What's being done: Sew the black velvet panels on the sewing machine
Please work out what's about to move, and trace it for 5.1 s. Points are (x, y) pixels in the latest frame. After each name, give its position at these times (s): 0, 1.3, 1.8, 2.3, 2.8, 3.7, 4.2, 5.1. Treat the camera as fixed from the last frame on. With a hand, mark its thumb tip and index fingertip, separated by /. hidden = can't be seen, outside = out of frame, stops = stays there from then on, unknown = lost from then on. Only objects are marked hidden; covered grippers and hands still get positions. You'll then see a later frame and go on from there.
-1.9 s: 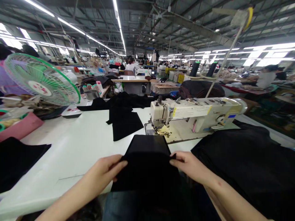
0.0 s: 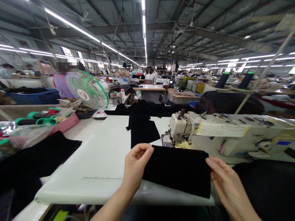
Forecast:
black velvet panel: (177, 170) (176, 160) (162, 182) (164, 171) (165, 163) (158, 134) (137, 120) (129, 125)
left hand: (152, 148)/(150, 149) (155, 129)/(152, 127) (168, 148)/(169, 149) (172, 144)/(172, 141) (176, 191)/(183, 189) (170, 147)/(174, 144) (145, 128)/(141, 127) (220, 219)/(217, 163)
right hand: (206, 160)/(206, 159) (195, 187)/(198, 179) (193, 198)/(185, 197) (190, 193)/(183, 195) (191, 193)/(180, 187) (181, 162)/(175, 156) (253, 189)/(248, 181) outside

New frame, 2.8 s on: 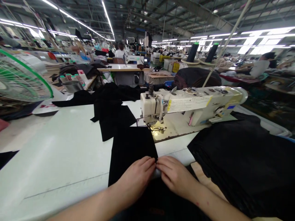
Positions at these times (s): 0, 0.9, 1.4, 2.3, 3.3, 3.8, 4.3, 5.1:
black velvet panel: (133, 153) (126, 122) (98, 110) (88, 117) stops
black velvet panel: hidden hidden (239, 152) (223, 184) (104, 113) (125, 182) (132, 158) (138, 165)
left hand: (150, 173)/(157, 169) (143, 132)/(147, 129) (112, 118)/(108, 118) (184, 192)/(182, 141) unknown
right hand: (163, 171)/(153, 169) (154, 144)/(148, 140) (210, 151)/(207, 145) (202, 191)/(203, 189) (200, 131)/(193, 124) (159, 187)/(152, 185) (150, 140)/(151, 142) (165, 141)/(165, 137)

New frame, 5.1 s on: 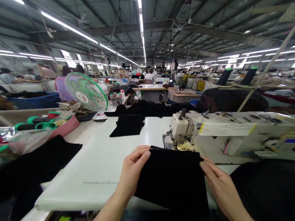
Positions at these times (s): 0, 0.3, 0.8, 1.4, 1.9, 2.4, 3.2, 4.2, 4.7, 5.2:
black velvet panel: (173, 179) (175, 179) (174, 176) (178, 178) (160, 186) (164, 175) (164, 165) (158, 135) (139, 126) (133, 130)
left hand: (150, 152)/(152, 154) (151, 150)/(149, 151) (152, 150)/(146, 149) (154, 155)/(144, 151) (173, 148)/(173, 148) (174, 145)/(175, 143) (178, 195)/(188, 191) (171, 147)/(173, 141) (146, 135)/(146, 129) (148, 144)/(150, 143)
right hand: (200, 163)/(197, 159) (203, 163)/(201, 158) (203, 162)/(202, 159) (204, 161)/(207, 159) (191, 210)/(184, 208) (196, 198)/(190, 200) (196, 194)/(184, 187) (188, 174)/(180, 167) unknown

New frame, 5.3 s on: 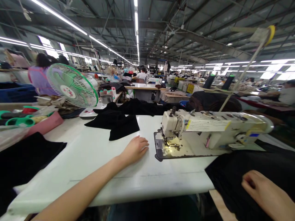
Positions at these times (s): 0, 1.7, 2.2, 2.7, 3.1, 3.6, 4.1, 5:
black velvet panel: (254, 181) hidden (151, 172) (152, 163) (156, 168) (162, 167) (163, 166) (168, 162)
right hand: (242, 180)/(244, 183) (228, 209)/(220, 201) (171, 161)/(177, 169) (167, 152)/(169, 153) (179, 155)/(179, 152) (189, 153)/(188, 151) (190, 153)/(190, 153) (190, 154)/(193, 151)

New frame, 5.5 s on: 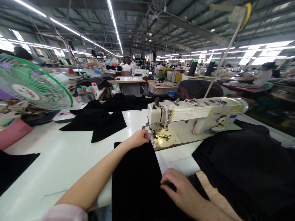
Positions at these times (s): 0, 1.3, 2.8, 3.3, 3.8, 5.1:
black velvet panel: (137, 179) (142, 154) (118, 126) (123, 128) stops
black velvet panel: hidden hidden (233, 158) (246, 161) (211, 187) (158, 186)
left hand: (148, 141)/(148, 139) (158, 171)/(162, 169) (128, 135)/(128, 129) (142, 148)/(146, 139) (185, 159)/(176, 151) unknown
right hand: (166, 185)/(163, 188) (169, 174)/(161, 172) (228, 164)/(228, 165) (230, 159)/(233, 163) (186, 153)/(184, 155) (216, 205)/(200, 212)

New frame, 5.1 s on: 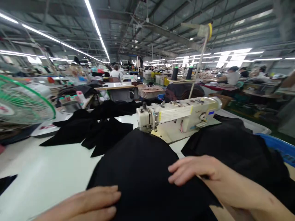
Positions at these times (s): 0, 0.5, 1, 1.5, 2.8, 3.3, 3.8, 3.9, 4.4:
black velvet panel: (145, 178) (144, 172) (143, 169) (143, 162) (143, 157) (142, 158) (133, 180) (134, 181) (134, 170)
right hand: (188, 181)/(176, 189) (159, 153)/(161, 156) (156, 150)/(162, 152) (162, 142)/(163, 140) (165, 138)/(165, 139) (165, 138)/(168, 137) (159, 179)/(159, 176) (161, 180)/(159, 181) (163, 173)/(157, 177)

